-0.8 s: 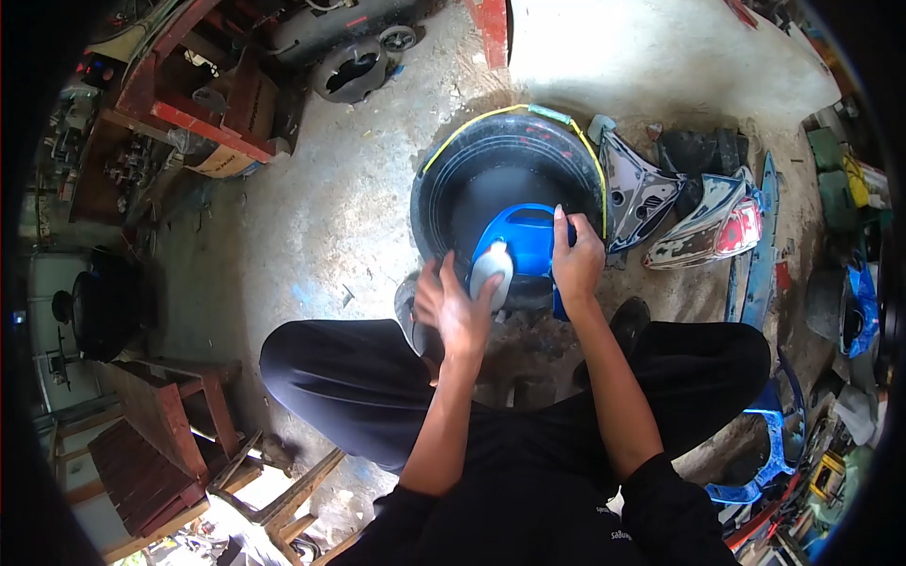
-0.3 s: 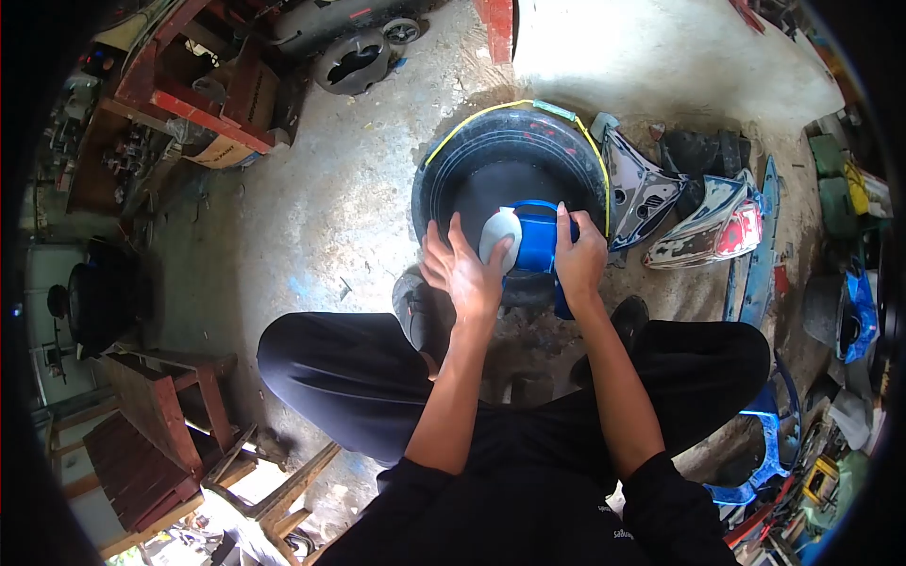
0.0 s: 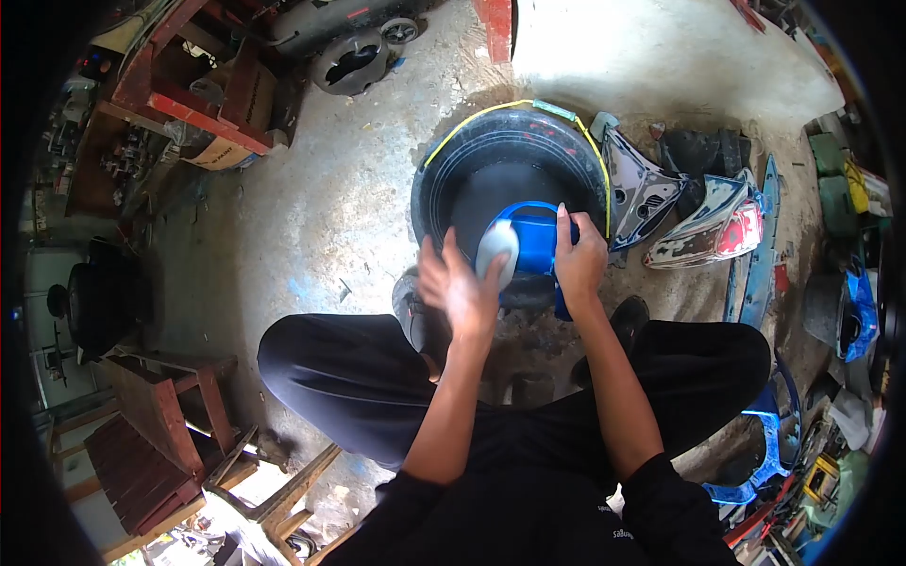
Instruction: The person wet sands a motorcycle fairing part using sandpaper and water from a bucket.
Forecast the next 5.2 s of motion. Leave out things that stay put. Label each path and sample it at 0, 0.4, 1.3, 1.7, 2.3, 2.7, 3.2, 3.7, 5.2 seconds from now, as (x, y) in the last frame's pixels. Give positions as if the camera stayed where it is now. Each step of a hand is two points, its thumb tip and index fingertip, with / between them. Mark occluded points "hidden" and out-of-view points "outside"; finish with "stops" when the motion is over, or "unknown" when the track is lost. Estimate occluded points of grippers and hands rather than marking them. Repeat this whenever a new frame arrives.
folded sandpaper piece: (497, 253) (499, 260) (506, 234) (501, 238) (487, 285) (490, 281) (491, 284) (512, 251) (476, 281)
left hand: (503, 263)/(447, 236) (506, 266)/(448, 240) (515, 238)/(453, 208) (509, 240)/(452, 214) (487, 286)/(466, 283) (489, 288)/(476, 286) (484, 297)/(479, 295) (500, 262)/(497, 257) (477, 289)/(470, 289)

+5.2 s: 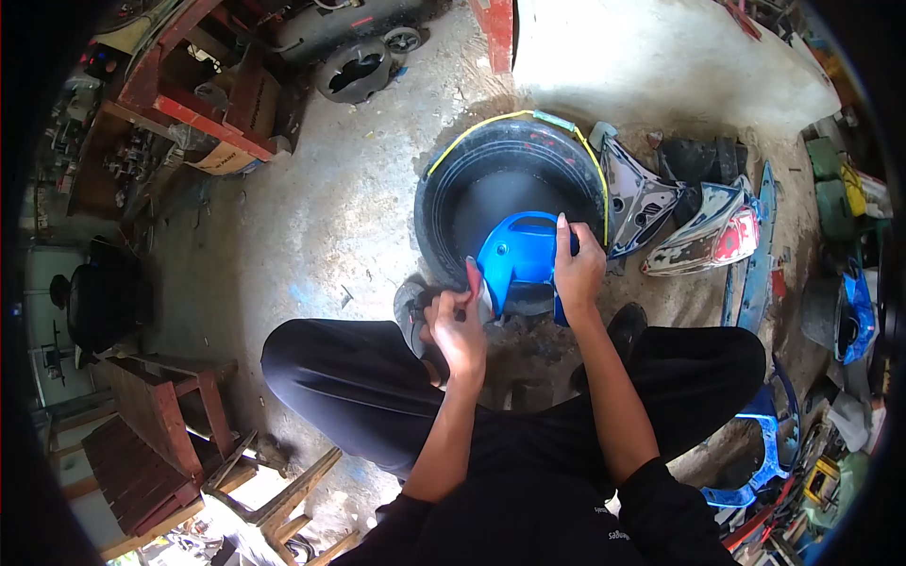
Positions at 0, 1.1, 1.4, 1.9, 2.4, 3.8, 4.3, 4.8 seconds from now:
folded sandpaper piece: (477, 287) (477, 267) (478, 246) (507, 262) (499, 290) (494, 266) (483, 287) (450, 272)
left hand: (478, 295)/(471, 296) (478, 274)/(473, 281) (475, 259)/(469, 263) (499, 275)/(495, 275) (492, 303)/(490, 304) (499, 272)/(425, 245) (490, 295)/(405, 273) (446, 277)/(420, 268)

